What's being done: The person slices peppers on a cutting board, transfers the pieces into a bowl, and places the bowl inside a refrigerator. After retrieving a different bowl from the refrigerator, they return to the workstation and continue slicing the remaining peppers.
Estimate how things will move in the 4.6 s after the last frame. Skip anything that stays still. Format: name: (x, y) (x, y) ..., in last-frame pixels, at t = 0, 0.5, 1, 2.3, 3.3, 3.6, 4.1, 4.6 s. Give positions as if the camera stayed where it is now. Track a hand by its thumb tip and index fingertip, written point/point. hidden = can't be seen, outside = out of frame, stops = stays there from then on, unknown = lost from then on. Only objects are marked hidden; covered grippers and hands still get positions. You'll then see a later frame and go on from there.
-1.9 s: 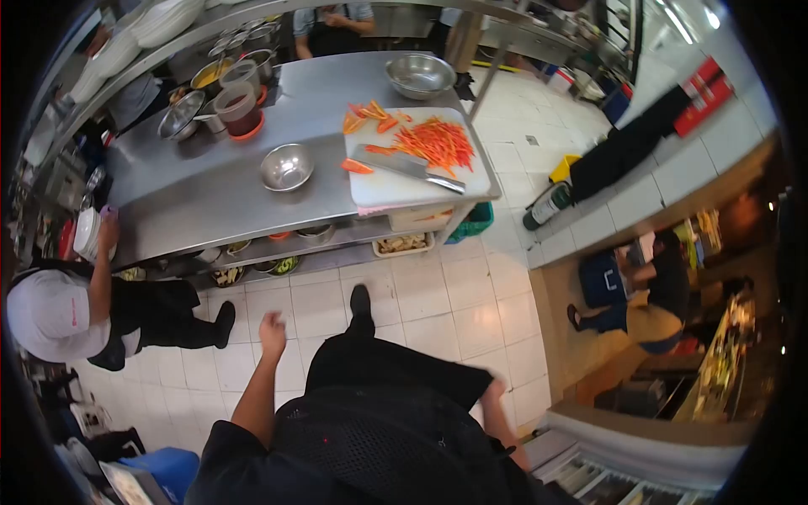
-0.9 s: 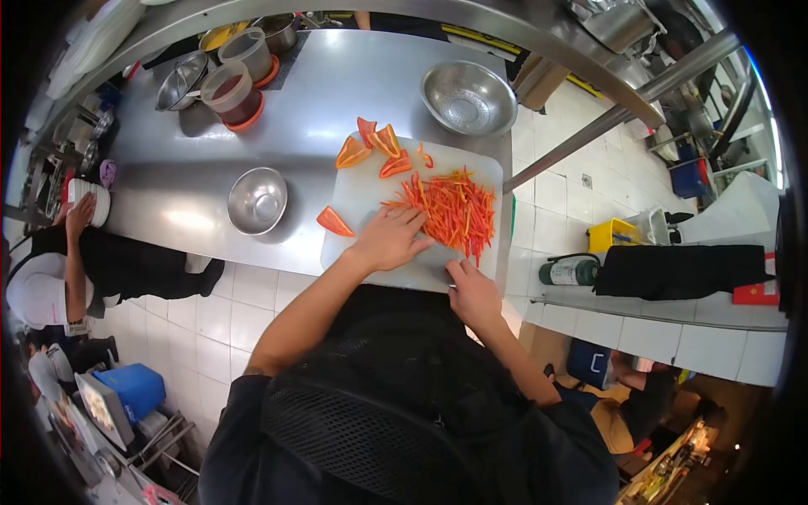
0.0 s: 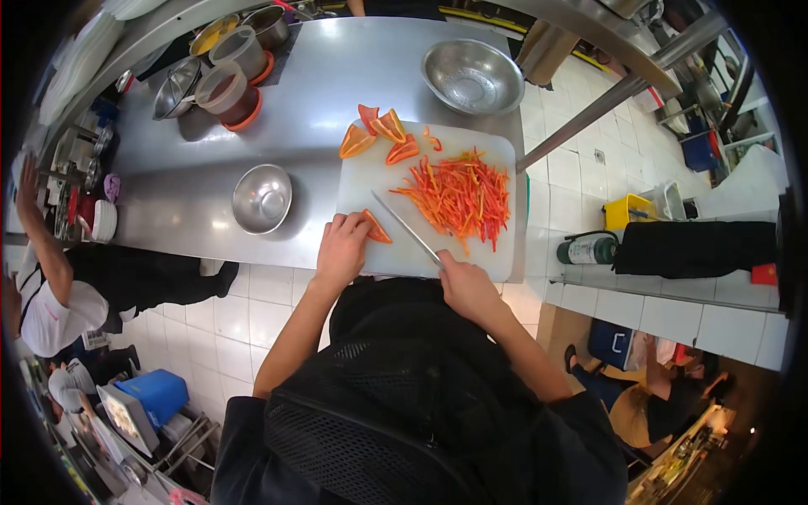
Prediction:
chef's knife: (410, 231) (401, 245) (402, 247) (397, 242) (388, 219) (395, 249) (417, 247) (394, 252)
red pepper wedge: (375, 227) (379, 234) (380, 236) (383, 239) stops
right hand: (444, 271)/(446, 259) (433, 280)/(435, 271) (444, 288)/(438, 272) (442, 278)/(434, 262) (418, 253)/(421, 244) (437, 284)/(431, 267) (456, 278)/(456, 267) (445, 292)/(437, 275)

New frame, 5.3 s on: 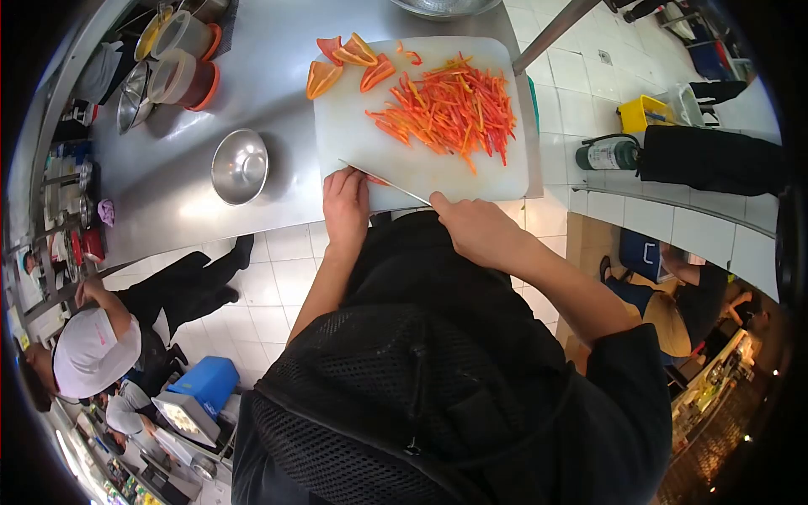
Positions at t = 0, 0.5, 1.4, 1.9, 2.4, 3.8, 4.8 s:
chef's knife: (390, 184) (415, 155) (362, 169) (384, 181) (351, 165) (419, 152) (401, 171)
orange-red pepper wedge: (322, 78) (322, 78) (322, 78) (322, 78) (322, 78) (366, 179) (388, 173)
right hand: (456, 224)/(445, 207) (456, 191)/(453, 177) (416, 198)/(407, 183) (437, 206)/(437, 198) (399, 190)/(399, 181) (457, 193)/(447, 172) (459, 217)/(449, 198)

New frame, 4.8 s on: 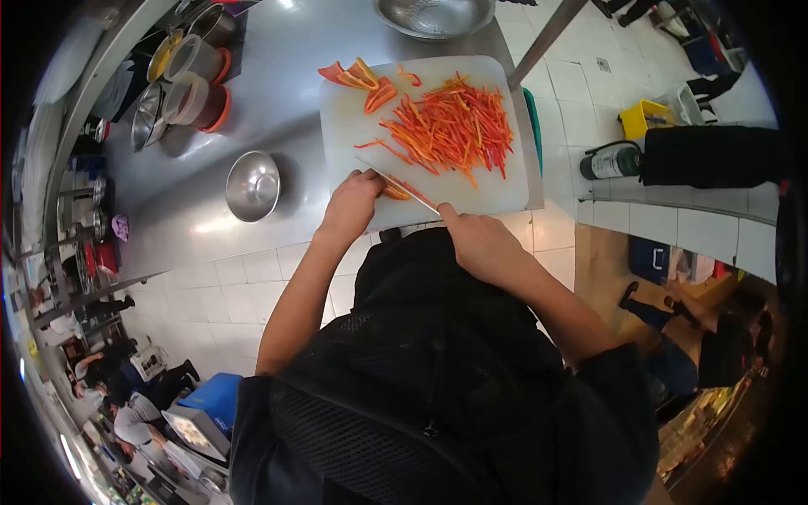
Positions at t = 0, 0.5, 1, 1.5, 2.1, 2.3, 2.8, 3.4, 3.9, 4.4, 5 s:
chef's knife: (404, 188) (404, 192) (392, 183) (395, 170) (398, 190) (385, 166) (395, 178) (385, 174) (387, 189) (398, 173) (374, 182)
right hand: (460, 230)/(451, 212) (460, 226)/(450, 208) (452, 213)/(438, 193) (449, 206)/(436, 184) (450, 225)/(442, 209) (429, 202)/(425, 189) (451, 218)/(439, 199) (443, 214)/(429, 196) (444, 226)/(435, 211) (450, 207)/(443, 189) (432, 218)/(423, 201)

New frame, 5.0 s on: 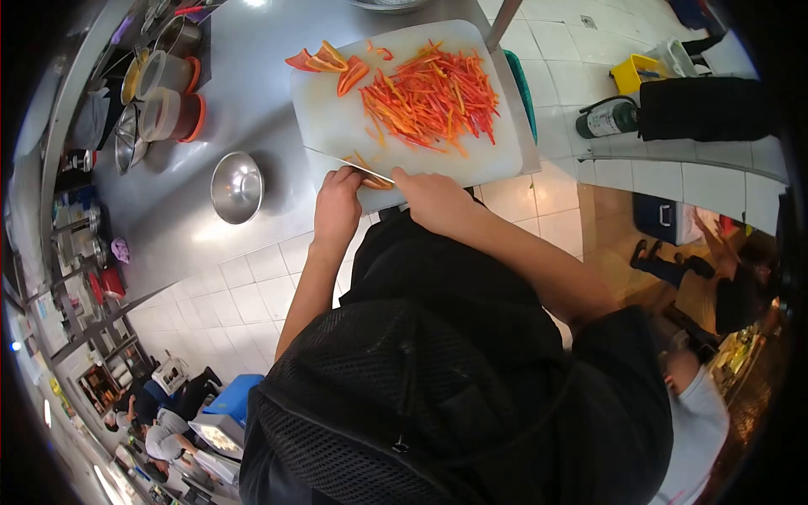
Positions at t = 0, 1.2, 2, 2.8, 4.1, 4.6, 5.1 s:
chef's knife: (355, 165) (370, 170) (384, 181) (380, 147) (394, 172) (379, 175) (375, 145)
orange-red pepper wedge: (375, 182) (377, 182) (376, 183) (379, 176) (379, 177) (380, 183) (358, 167)
left hand: (356, 181)/(364, 173) (354, 187)/(364, 176) (354, 189)/(364, 176) (358, 183)/(368, 171) (354, 181)/(366, 167) (357, 188)/(365, 176) (338, 175)/(349, 159)
right hand: (420, 195)/(409, 178) (429, 193)/(421, 181) (446, 212)/(434, 196) (434, 184)/(429, 166) (450, 204)/(438, 186) (435, 205)/(429, 190) (417, 181)/(421, 171)

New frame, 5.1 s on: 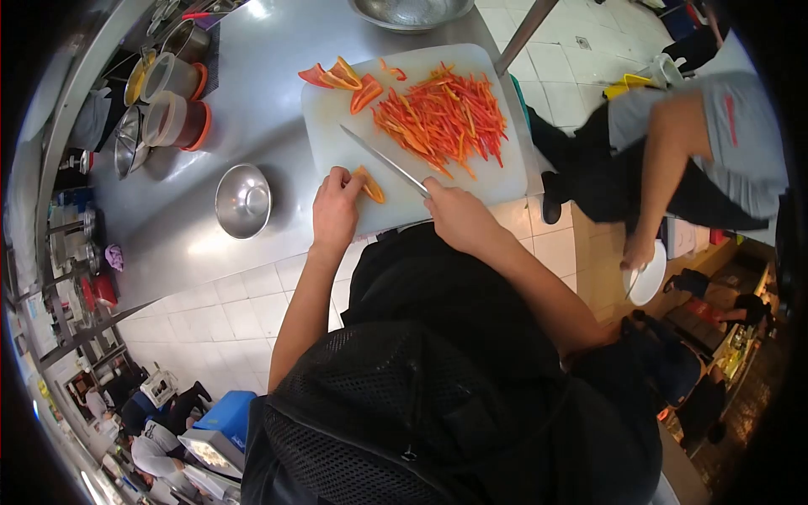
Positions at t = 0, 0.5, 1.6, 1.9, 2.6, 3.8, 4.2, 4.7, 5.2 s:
chef's knife: (390, 164) (380, 163) (382, 178) (378, 174) (398, 190) (390, 194) (432, 208) (401, 187) (384, 183)
orange-red pepper wedge: (371, 186) (375, 180) (381, 185) (382, 186) (383, 193) stops
left hand: (350, 192)/(362, 177) (356, 188)/(366, 174) (357, 186)/(370, 173) (358, 188)/(369, 175) (361, 192)/(371, 182) (360, 194)/(371, 182) (364, 190)/(369, 184) (370, 192)/(372, 185) (371, 190)/(373, 184)
right hand: (430, 201)/(434, 192) (423, 200)/(425, 190) (444, 219)/(431, 200) (432, 208)/(425, 194) (458, 227)/(448, 208) (450, 231)/(442, 218) (477, 236)/(475, 224) (447, 218)/(449, 210) (441, 210)/(433, 197)

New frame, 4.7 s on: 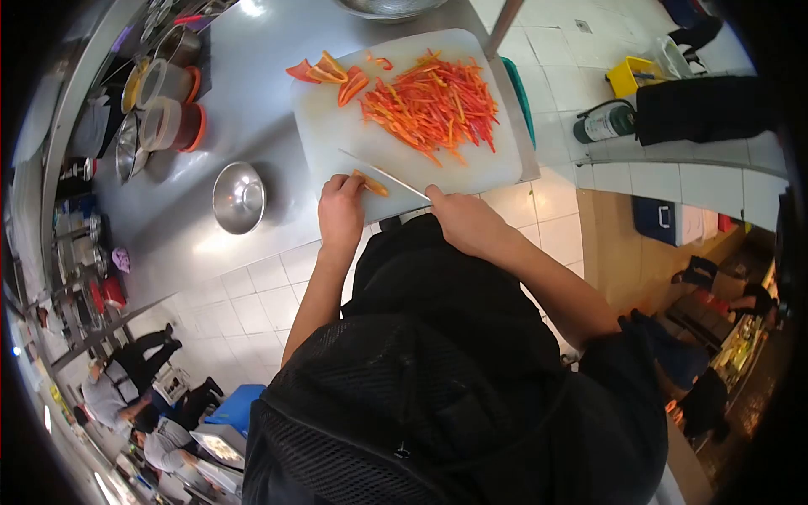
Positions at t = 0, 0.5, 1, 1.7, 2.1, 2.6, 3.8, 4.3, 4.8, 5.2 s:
chef's knife: (389, 177) (373, 174) (374, 177) (378, 138) (393, 191) (368, 157) (414, 197) (444, 113) (420, 197) (406, 151)
red pepper wedge: (352, 86) (352, 86) (352, 86) (352, 86) (352, 86) (352, 86) (352, 86) (354, 83) (321, 158) (340, 160)
left hand: (360, 183)/(362, 177) (360, 182)/(363, 175) (361, 180)/(363, 176) (362, 183)/(363, 178) (361, 186)/(362, 180) (363, 186)/(365, 180) (363, 184)/(364, 180) (355, 96)/(352, 80) (335, 160)/(325, 157) (321, 178)/(333, 154)
right hand: (436, 207)/(439, 198) (431, 199)/(422, 186) (433, 206)/(424, 189) (414, 173)/(418, 163) (448, 221)/(443, 208) (411, 187)/(411, 176) (457, 217)/(458, 205) (471, 163)/(475, 151) (474, 212)/(474, 203) (449, 187)/(452, 179)

